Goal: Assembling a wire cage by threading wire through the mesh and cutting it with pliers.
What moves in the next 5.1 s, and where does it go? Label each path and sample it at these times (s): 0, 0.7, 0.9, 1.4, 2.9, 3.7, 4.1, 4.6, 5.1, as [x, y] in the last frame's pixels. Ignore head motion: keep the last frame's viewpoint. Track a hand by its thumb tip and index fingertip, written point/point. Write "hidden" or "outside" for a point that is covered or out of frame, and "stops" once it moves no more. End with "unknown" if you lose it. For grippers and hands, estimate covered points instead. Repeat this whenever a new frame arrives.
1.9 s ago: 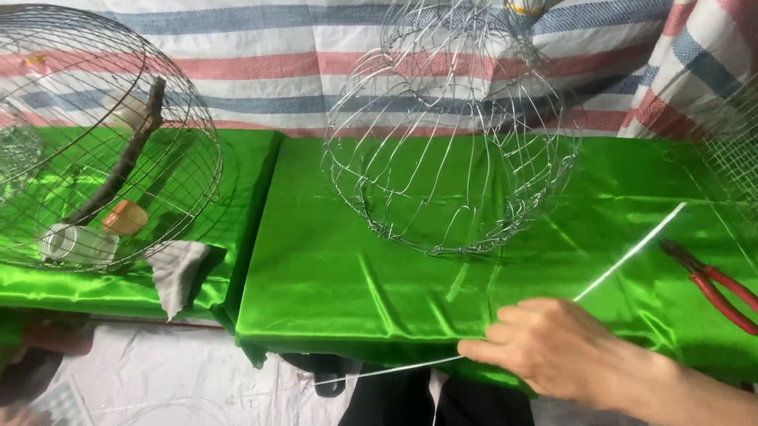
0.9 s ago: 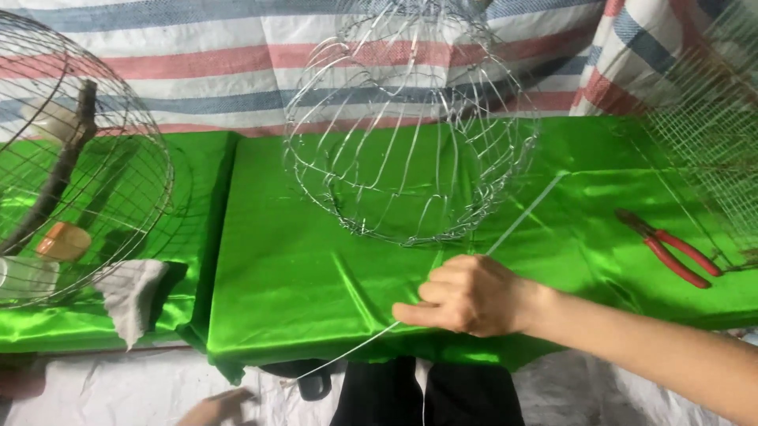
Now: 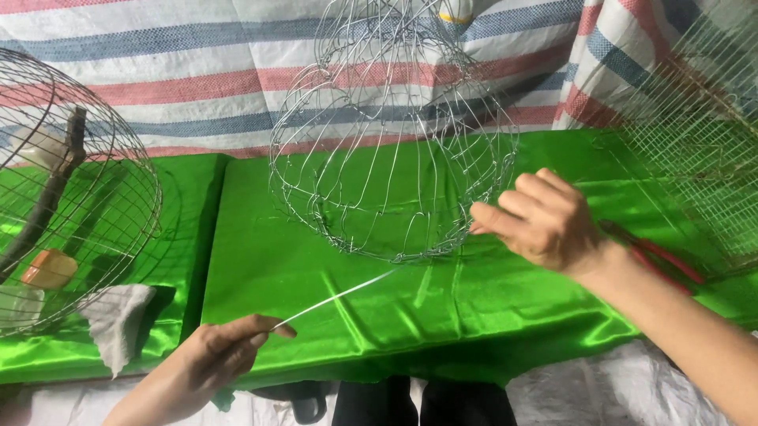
long thin silver wire: [468, 237] [469, 220] [465, 220] [463, 213] [528, 172] [519, 181] [471, 212] [457, 218] [428, 251]
left hand: [259, 348]/[289, 338] [287, 312]/[318, 309] [284, 310]/[317, 307] [301, 299]/[333, 297] [364, 280]/[390, 282] [342, 329]/[362, 325] [335, 345]/[352, 338] [337, 319]/[351, 335] [231, 314]/[242, 290]
right hand: [468, 223]/[468, 210] [447, 210]/[433, 200] [455, 200]/[433, 200] [451, 251]/[450, 218] [503, 182]/[492, 157] [585, 130]/[574, 116] [551, 139]/[537, 132] [540, 150]/[528, 144] [532, 198]/[517, 196]

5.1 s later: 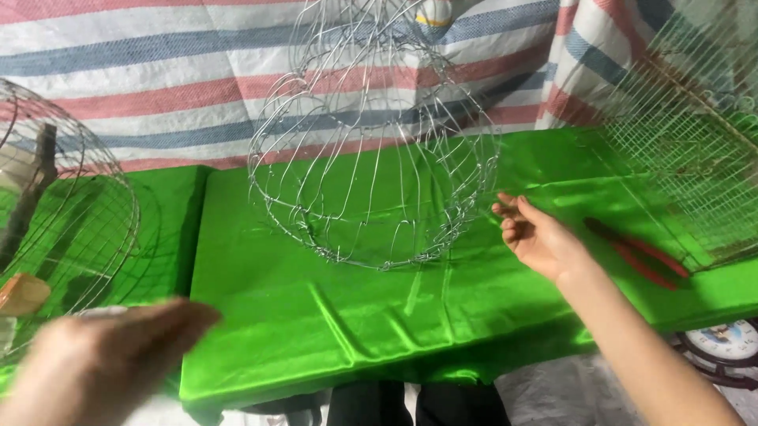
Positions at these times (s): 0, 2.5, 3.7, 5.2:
long thin silver wire: [415, 258] [261, 304] [250, 353] [243, 310]
left hand: [209, 340]/[220, 313] outside/[8, 306] [279, 306]/[311, 318] [347, 276]/[393, 294]
right hand: [515, 200]/[501, 199] [338, 306]/[332, 311] [341, 292]/[329, 294] [458, 257]/[427, 274]

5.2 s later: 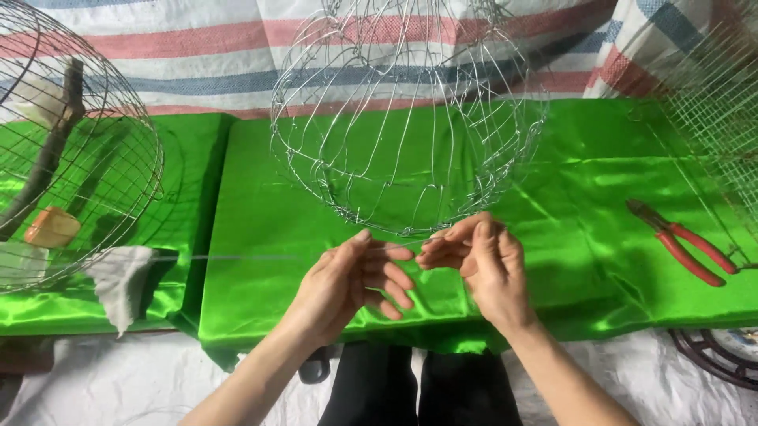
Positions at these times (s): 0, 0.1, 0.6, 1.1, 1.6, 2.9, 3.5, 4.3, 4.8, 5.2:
long thin silver wire: [255, 258] [233, 240] [446, 190] [422, 230] [459, 260] [462, 255] [449, 264] [364, 318] [364, 319] [349, 331]
red-handled pliers: [675, 238] [675, 238] [675, 238] [675, 238] [665, 229] [533, 263] [518, 260] [511, 284] [502, 287] [504, 284]
left hand: [363, 235]/[409, 259] [369, 227]/[427, 275] [433, 207]/[445, 208] [428, 248]/[453, 238] [473, 277]/[480, 273] [457, 265]/[473, 240] [451, 269]/[465, 248] [434, 256]/[448, 236] stops
right hand: [484, 226]/[447, 241] [505, 218]/[465, 235] [558, 189]/[519, 196] [613, 221]/[600, 186] [670, 258]/[680, 243] [535, 287]/[540, 272] [540, 287]/[535, 266] [508, 279]/[468, 281] [507, 269]/[458, 283] [509, 267]/[464, 281]

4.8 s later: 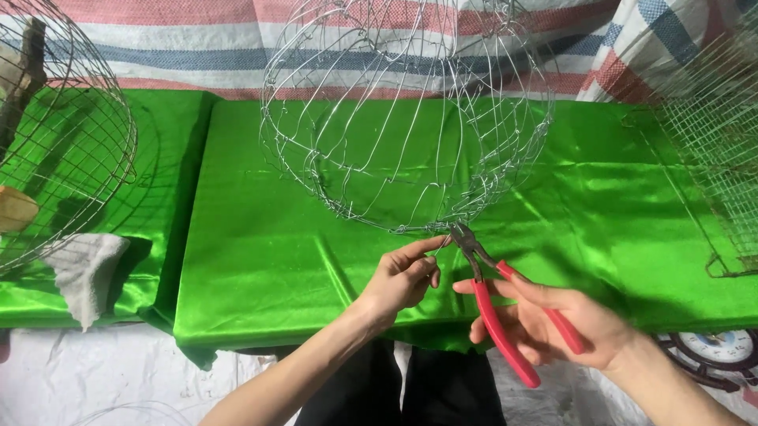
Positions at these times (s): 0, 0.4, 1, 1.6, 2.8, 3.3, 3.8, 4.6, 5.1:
long thin silver wire: [355, 322] [339, 335] [352, 324] [385, 311] [383, 288] [358, 282] [340, 286] [335, 263] [375, 295]
red-handled pliers: [503, 296] [505, 291] [492, 285] [511, 270] [475, 255] [449, 291] [423, 301] [412, 302] [542, 321]
left hand: [433, 260]/[447, 240] [433, 260]/[447, 242] [429, 252]/[443, 231] [444, 256]/[462, 237] [419, 264]/[438, 262] [404, 258]/[408, 215] [382, 268]/[400, 230] [373, 255]/[388, 243] [444, 270]/[450, 255]
right hand: [510, 278]/[456, 289] [511, 275]/[462, 287] [502, 268]/[449, 281] [512, 299]/[503, 289] [485, 278]/[460, 253] [458, 309]/[434, 320] [438, 309]/[412, 326] [433, 301]/[399, 323] [557, 332]/[510, 332]

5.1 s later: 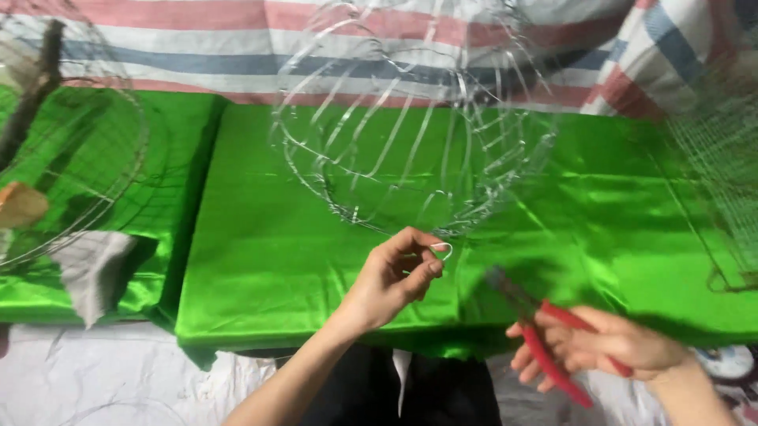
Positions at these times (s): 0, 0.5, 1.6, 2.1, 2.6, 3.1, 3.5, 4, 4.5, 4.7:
long thin silver wire: [379, 296] [390, 341] [383, 314] [366, 306] [368, 313] [365, 320] [378, 318] [379, 317] [374, 305] [375, 305]
red-handled pliers: [542, 325] [562, 305] [553, 295] [529, 286] [515, 287] [506, 291] [525, 288] [523, 285] [521, 279] [523, 279]
left hand: [447, 273]/[454, 259] [500, 259]/[503, 258] [486, 256]/[494, 251] [472, 249]/[481, 245] [464, 250]/[478, 248] [464, 247]/[470, 247] [466, 254]/[472, 247] [469, 261]/[474, 255] stops
right hand: [557, 337]/[510, 336] [566, 321]/[542, 323] [553, 312]/[549, 325] [521, 305]/[531, 321] [515, 303]/[516, 308] [506, 312]/[511, 321] [522, 304]/[531, 320] [520, 304]/[522, 289] [518, 292]/[522, 285] [512, 289]/[520, 278]

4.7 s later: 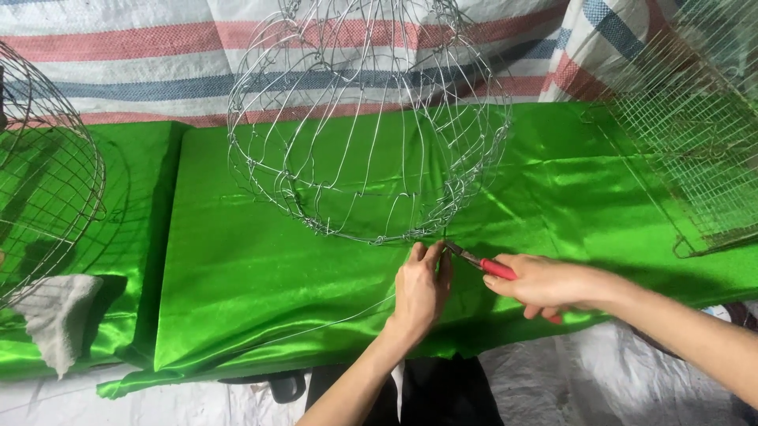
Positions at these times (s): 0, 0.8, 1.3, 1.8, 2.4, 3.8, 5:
long thin silver wire: [355, 315] [351, 323] [343, 323] stops
red-handled pliers: [495, 270] [488, 280] [487, 282] [488, 288] stops
left hand: [447, 257]/[446, 247] [431, 267]/[434, 266] [428, 269]/[433, 260] [426, 268]/[432, 259] [426, 269]/[434, 260] [426, 266]/[430, 271] [424, 265]/[432, 263]
right hand: [485, 281]/[494, 269] [481, 288]/[498, 276] [479, 300]/[498, 305] [496, 319]/[497, 283] [493, 315]/[495, 295] [487, 315]/[494, 315] [483, 310]/[492, 313]

